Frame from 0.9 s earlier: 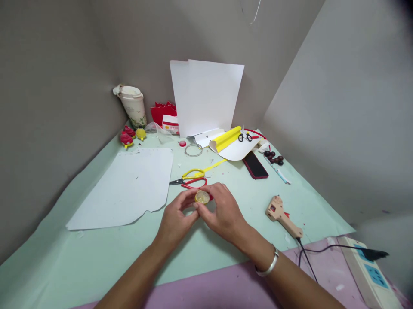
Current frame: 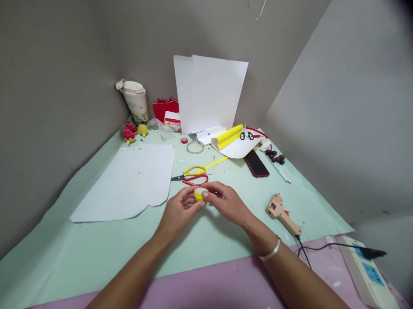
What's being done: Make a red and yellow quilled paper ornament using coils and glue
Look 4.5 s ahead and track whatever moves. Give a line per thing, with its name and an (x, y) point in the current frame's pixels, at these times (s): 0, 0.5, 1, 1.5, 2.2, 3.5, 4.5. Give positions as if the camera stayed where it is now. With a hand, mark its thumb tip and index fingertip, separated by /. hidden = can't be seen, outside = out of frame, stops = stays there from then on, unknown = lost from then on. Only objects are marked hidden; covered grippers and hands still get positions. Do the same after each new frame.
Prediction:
yellow quilled paper cup: (200, 194) (201, 194) (196, 192) (198, 199) (198, 202) stops
red quilled paper dome: (211, 191) (211, 191) (211, 191) (206, 190) (201, 194) stops
left hand: (206, 200)/(202, 188) (206, 200)/(202, 191) (202, 199)/(198, 189) (202, 203)/(200, 193) (201, 203)/(200, 196) stops
right hand: (204, 194)/(199, 188) (201, 200)/(198, 189) (212, 187)/(209, 175) (207, 195)/(203, 181) (201, 201)/(196, 187) (199, 206)/(195, 189) (202, 207)/(196, 187)

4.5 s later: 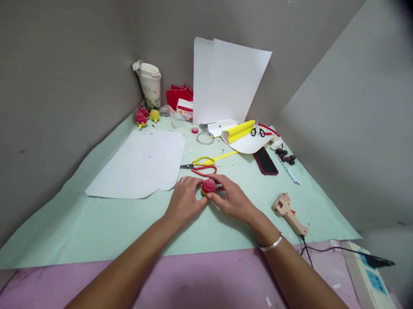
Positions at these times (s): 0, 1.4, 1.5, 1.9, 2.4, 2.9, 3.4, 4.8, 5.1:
yellow quilled paper cup: (205, 191) (205, 192) (205, 192) (207, 193) (208, 195) (209, 196) (209, 195) (188, 178) (183, 177)
red quilled paper dome: (209, 185) (209, 188) (209, 188) (210, 187) (209, 188) (210, 187) (210, 189) (176, 192) (173, 191)
left hand: (208, 194)/(206, 187) (204, 196)/(204, 180) (203, 196)/(205, 180) (204, 198)/(208, 183) (205, 196)/(209, 183) (205, 195)/(209, 180) (209, 196)/(211, 184) (183, 176)/(188, 178) (178, 175)/(183, 177)
right hand: (210, 195)/(206, 176) (206, 198)/(202, 175) (207, 198)/(202, 175) (211, 196)/(204, 175) (209, 198)/(204, 176) (212, 199)/(206, 175) (210, 198)/(204, 176) (190, 191)/(187, 158) (188, 132)/(186, 132)

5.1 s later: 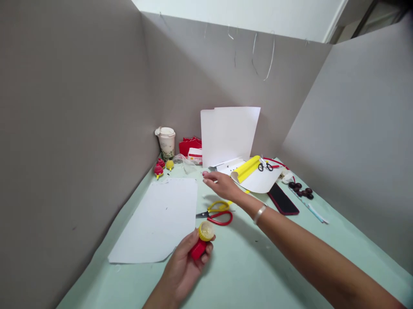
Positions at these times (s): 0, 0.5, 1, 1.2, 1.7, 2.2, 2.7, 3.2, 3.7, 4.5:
yellow quilled paper cup: (206, 231) (205, 232) (205, 232) (204, 233) (195, 223) (179, 217) (164, 215) (166, 199) (173, 184) (173, 216)
red quilled paper dome: (198, 249) (196, 250) (196, 251) (196, 251) (189, 242) (177, 237) (162, 235) (167, 220) (175, 207) (166, 235)
clear plastic bag of metal discs: (185, 163) (185, 163) (182, 160) (182, 160) (190, 158) (205, 193) (196, 225) (198, 218) (205, 205) (198, 231)
left hand: (202, 230)/(206, 231) (199, 230)/(205, 233) (199, 230)/(204, 234) (200, 230)/(204, 234) (190, 224)/(196, 222) (175, 221)/(181, 211) (156, 222)/(165, 208) (157, 208)/(169, 191) (164, 190)/(178, 177) (167, 221)/(173, 210)

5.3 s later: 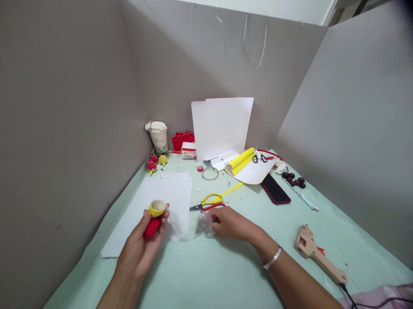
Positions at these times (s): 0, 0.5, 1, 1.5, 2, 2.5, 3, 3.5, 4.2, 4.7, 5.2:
yellow quilled paper cup: (157, 208) (158, 208) (162, 209) (157, 213) (193, 226) (198, 229) (200, 230) (199, 230) (168, 215) stops
red quilled paper dome: (152, 227) (153, 227) (156, 228) (150, 233) (184, 248) (190, 250) (191, 250) (191, 249) (163, 235) stops
clear plastic bag of metal discs: (190, 226) (191, 227) (190, 226) (190, 227) (162, 238) (162, 238) (162, 238) (162, 238) (199, 228) (184, 159) (175, 144)
small gray metal disc: hidden hidden hidden hidden (211, 214) (200, 229) (201, 229) (200, 229) (168, 215) stops
left hand: (152, 213)/(158, 205) (153, 213)/(160, 204) (157, 213)/(163, 205) (153, 215)/(159, 207) (189, 229)/(193, 224) (196, 231)/(202, 226) (197, 230)/(203, 226) (195, 231)/(203, 226) (163, 217)/(168, 211) (162, 218)/(165, 213) (164, 217)/(169, 214)
right hand: (216, 227)/(207, 228) (216, 230)/(210, 230) (210, 219)/(204, 222) (211, 218)/(207, 222) (214, 214)/(211, 215) (208, 230)/(201, 231) (211, 225)/(201, 227) (208, 230)/(202, 238) (217, 222)/(213, 220) (185, 146)/(185, 147) (177, 129)/(177, 128)

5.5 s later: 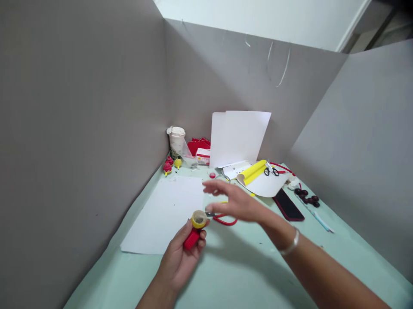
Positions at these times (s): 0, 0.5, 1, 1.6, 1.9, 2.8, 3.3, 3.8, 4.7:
yellow quilled paper cup: (199, 219) (235, 234) (232, 239) hidden hidden (235, 242) (232, 242) stops
red quilled paper dome: (192, 239) (204, 243) (215, 230) (233, 233) stops
small gray metal disc: (199, 220) (236, 235) (232, 239) hidden hidden hidden hidden hidden hidden
left hand: (195, 221)/(199, 218) (213, 227)/(215, 225) (220, 226)/(220, 222) (238, 238)/(233, 223) (237, 242)/(232, 224) (236, 247)/(231, 223) (234, 244)/(232, 227) stops
right hand: (204, 203)/(201, 181) (236, 245)/(232, 215) (233, 250)/(228, 221) (232, 246)/(232, 216) (234, 247)/(232, 217) (238, 240)/(234, 223) (237, 246)/(234, 225) stops

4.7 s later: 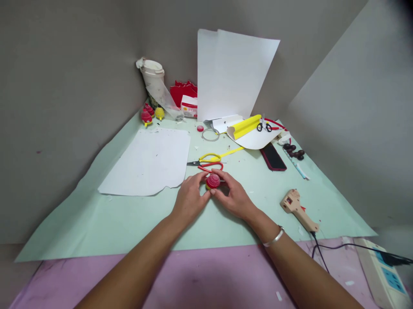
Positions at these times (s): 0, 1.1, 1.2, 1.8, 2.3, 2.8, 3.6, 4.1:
yellow quilled paper cup: (208, 186) (209, 186) (209, 186) (208, 187) (216, 178) (215, 179) (212, 187) (210, 188)
red quilled paper dome: (214, 180) (214, 180) (214, 181) (212, 180) (223, 171) (221, 173) (217, 181) (212, 181)
right hand: (213, 191)/(211, 170) (215, 190)/(211, 170) (214, 190)/(211, 170) (213, 191)/(208, 171) (221, 178)/(216, 169) (220, 180)/(215, 171) (217, 192)/(214, 170) (214, 192)/(211, 171)

